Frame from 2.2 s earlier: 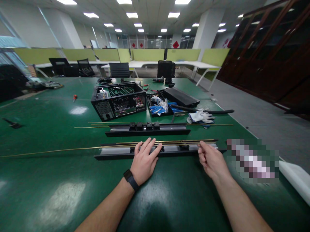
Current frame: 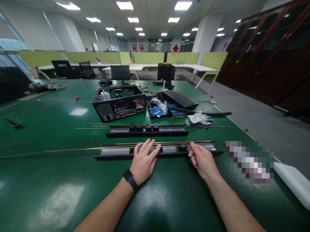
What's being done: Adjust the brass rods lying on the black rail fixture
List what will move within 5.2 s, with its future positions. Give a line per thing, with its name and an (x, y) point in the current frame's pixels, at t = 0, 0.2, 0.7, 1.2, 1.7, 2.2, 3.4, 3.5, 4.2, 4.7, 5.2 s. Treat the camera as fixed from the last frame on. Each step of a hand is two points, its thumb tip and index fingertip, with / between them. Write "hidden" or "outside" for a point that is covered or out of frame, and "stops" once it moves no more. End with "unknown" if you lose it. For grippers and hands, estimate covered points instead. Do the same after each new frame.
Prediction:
long thin brass rod: (92, 149) (99, 146) (102, 147) (104, 147) (120, 146) (124, 146) (134, 145) (136, 145) (145, 145) (150, 145) (158, 145)
right hand: (190, 140)/(190, 147) (188, 141)/(189, 147) (198, 139)/(198, 145) (200, 138)/(199, 145) (205, 138)/(204, 144) (206, 138)/(205, 144) (198, 139)/(198, 145) (202, 138)/(203, 145) stops

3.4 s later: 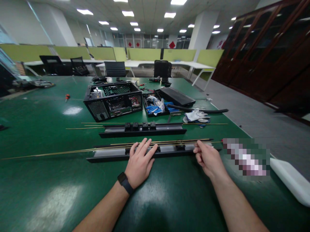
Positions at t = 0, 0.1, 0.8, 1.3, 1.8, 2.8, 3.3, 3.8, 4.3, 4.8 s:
long thin brass rod: (130, 146) (132, 147) (142, 146) (147, 146) (155, 145) (163, 145) (166, 144) (170, 145) (175, 144) (175, 144)
right hand: (197, 139)/(197, 144) (201, 138)/(201, 144) (200, 138)/(200, 144) (199, 139)/(200, 145) (201, 138)/(201, 145) (202, 138)/(205, 145) (202, 138)/(206, 146) (205, 138)/(206, 145) (208, 138)/(210, 144) (202, 138)/(207, 146)

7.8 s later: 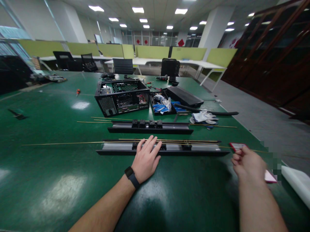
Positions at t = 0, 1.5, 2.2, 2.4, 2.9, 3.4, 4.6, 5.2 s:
long thin brass rod: (200, 145) (185, 144) (175, 144) (171, 145) (159, 143) (148, 143) (136, 143) (125, 143)
right hand: (239, 147)/(243, 149) (207, 139)/(208, 147) (203, 141)/(206, 147) (206, 141)/(206, 146) (209, 142)/(209, 146) (201, 141)/(200, 146) stops

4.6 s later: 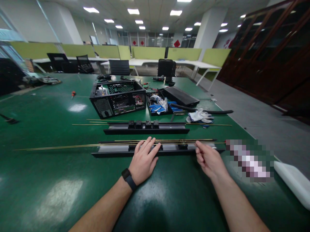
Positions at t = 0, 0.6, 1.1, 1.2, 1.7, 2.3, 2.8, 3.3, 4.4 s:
long thin brass rod: (132, 144) (121, 145) (111, 145) (108, 145) (101, 145) (93, 147) (91, 146) (91, 146) (94, 147)
right hand: (195, 140)/(197, 146) (197, 139)/(197, 145) (199, 139)/(199, 144) (197, 140)/(198, 145) (194, 140)/(194, 146) (194, 142)/(196, 148) (189, 142)/(191, 148) (189, 142)/(189, 146) (188, 142)/(188, 146)

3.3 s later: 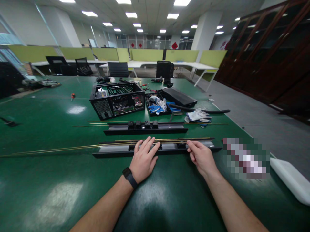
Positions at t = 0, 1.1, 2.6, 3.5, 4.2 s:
long thin brass rod: (92, 146) (95, 147) (101, 145) (121, 145) (135, 144)
right hand: (187, 140)/(188, 144) (186, 140)/(186, 144) (197, 138)/(200, 144) (198, 137)/(198, 142) (207, 135)/(205, 142)

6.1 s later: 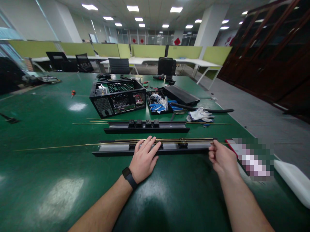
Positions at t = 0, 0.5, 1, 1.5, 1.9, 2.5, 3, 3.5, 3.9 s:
long thin brass rod: (163, 142) (167, 143) (168, 143) (169, 142) (178, 142) (179, 143) (187, 143) (192, 142) (193, 143)
right hand: (211, 138)/(210, 143) (208, 139)/(209, 143) (203, 139)/(203, 143) (202, 139)/(204, 143) (211, 137)/(214, 143) (205, 139)/(207, 144) (217, 140)/(219, 144) (223, 141)/(226, 144) (228, 140)/(230, 143)

